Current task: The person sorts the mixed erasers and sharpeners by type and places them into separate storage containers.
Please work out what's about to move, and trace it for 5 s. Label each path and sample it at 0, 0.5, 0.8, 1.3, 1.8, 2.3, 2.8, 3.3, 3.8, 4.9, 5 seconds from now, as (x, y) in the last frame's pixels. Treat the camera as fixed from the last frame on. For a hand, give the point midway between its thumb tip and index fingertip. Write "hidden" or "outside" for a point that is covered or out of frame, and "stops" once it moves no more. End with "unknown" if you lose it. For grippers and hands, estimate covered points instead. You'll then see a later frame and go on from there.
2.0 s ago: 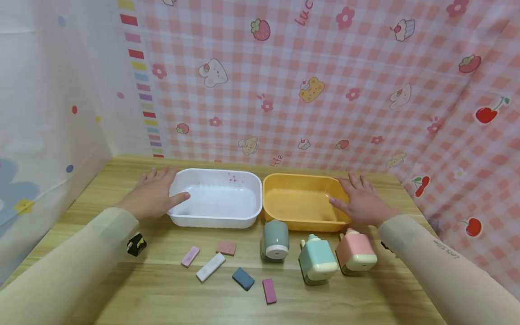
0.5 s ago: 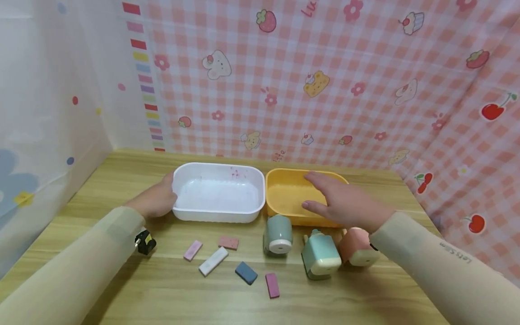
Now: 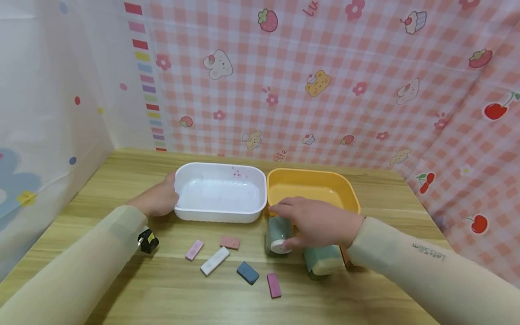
gray-green rounded pencil sharpener: (279, 235) (278, 236) (277, 236) (277, 236) (276, 235) (271, 232) (267, 224) (258, 212) (245, 199) (219, 185) (218, 185)
right hand: (273, 225) (273, 231) (270, 233) (269, 234) (267, 233) (262, 224) (258, 217) (250, 205) (238, 192) (215, 179) (213, 179)

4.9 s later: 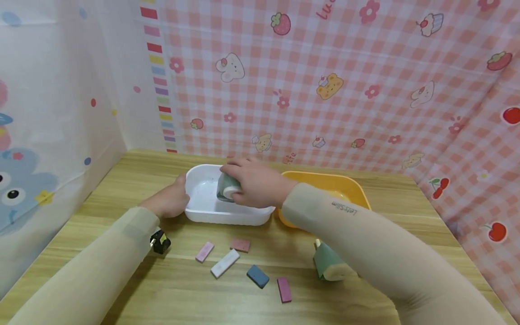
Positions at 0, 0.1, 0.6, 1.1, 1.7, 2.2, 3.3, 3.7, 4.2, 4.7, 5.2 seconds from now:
gray-green rounded pencil sharpener: (229, 187) (227, 187) (217, 189) (209, 191) (203, 193) stops
right hand: (226, 181) (224, 182) (214, 184) (205, 187) (199, 187) (197, 186) (199, 187) (199, 187) (199, 190) (198, 188) (198, 185)

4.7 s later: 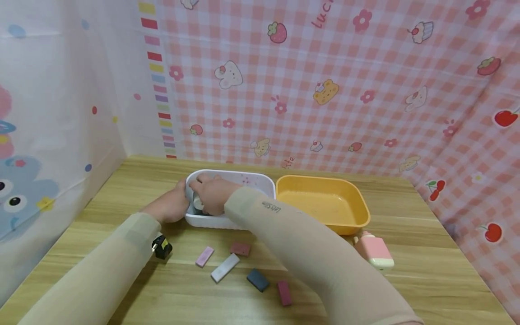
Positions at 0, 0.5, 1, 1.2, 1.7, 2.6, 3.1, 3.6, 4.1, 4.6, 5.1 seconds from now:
right hand: (197, 193) (198, 190) (214, 185) (226, 183) (266, 191) (309, 240) (316, 262) (319, 269) stops

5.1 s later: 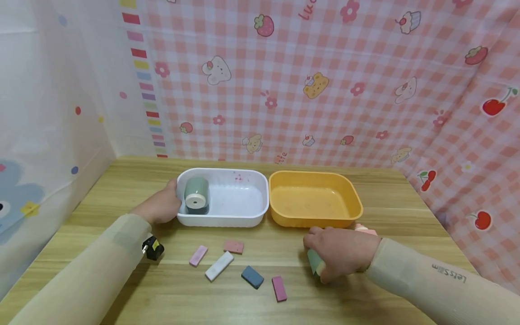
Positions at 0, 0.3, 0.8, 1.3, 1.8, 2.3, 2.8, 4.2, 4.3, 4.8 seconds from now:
mint and cream boxy pencil sharpener: (319, 259) (319, 259) (318, 258) (316, 258) (313, 254) (309, 250) (302, 243) (256, 206) (251, 204) (234, 194)
right hand: (314, 261) (313, 261) (313, 261) (310, 260) (307, 255) (302, 248) (296, 242) (247, 206) (243, 204) (228, 192)

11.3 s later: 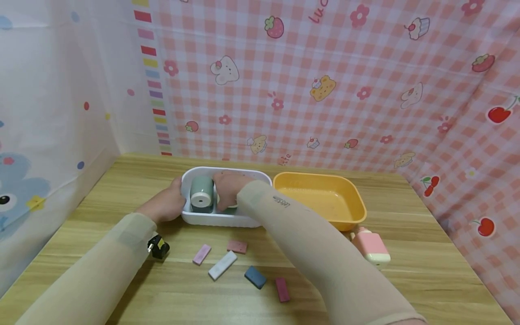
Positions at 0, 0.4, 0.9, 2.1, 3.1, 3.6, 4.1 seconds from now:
right hand: (219, 195) (218, 196) (218, 196) (217, 190) (262, 186) (298, 201) (315, 217)

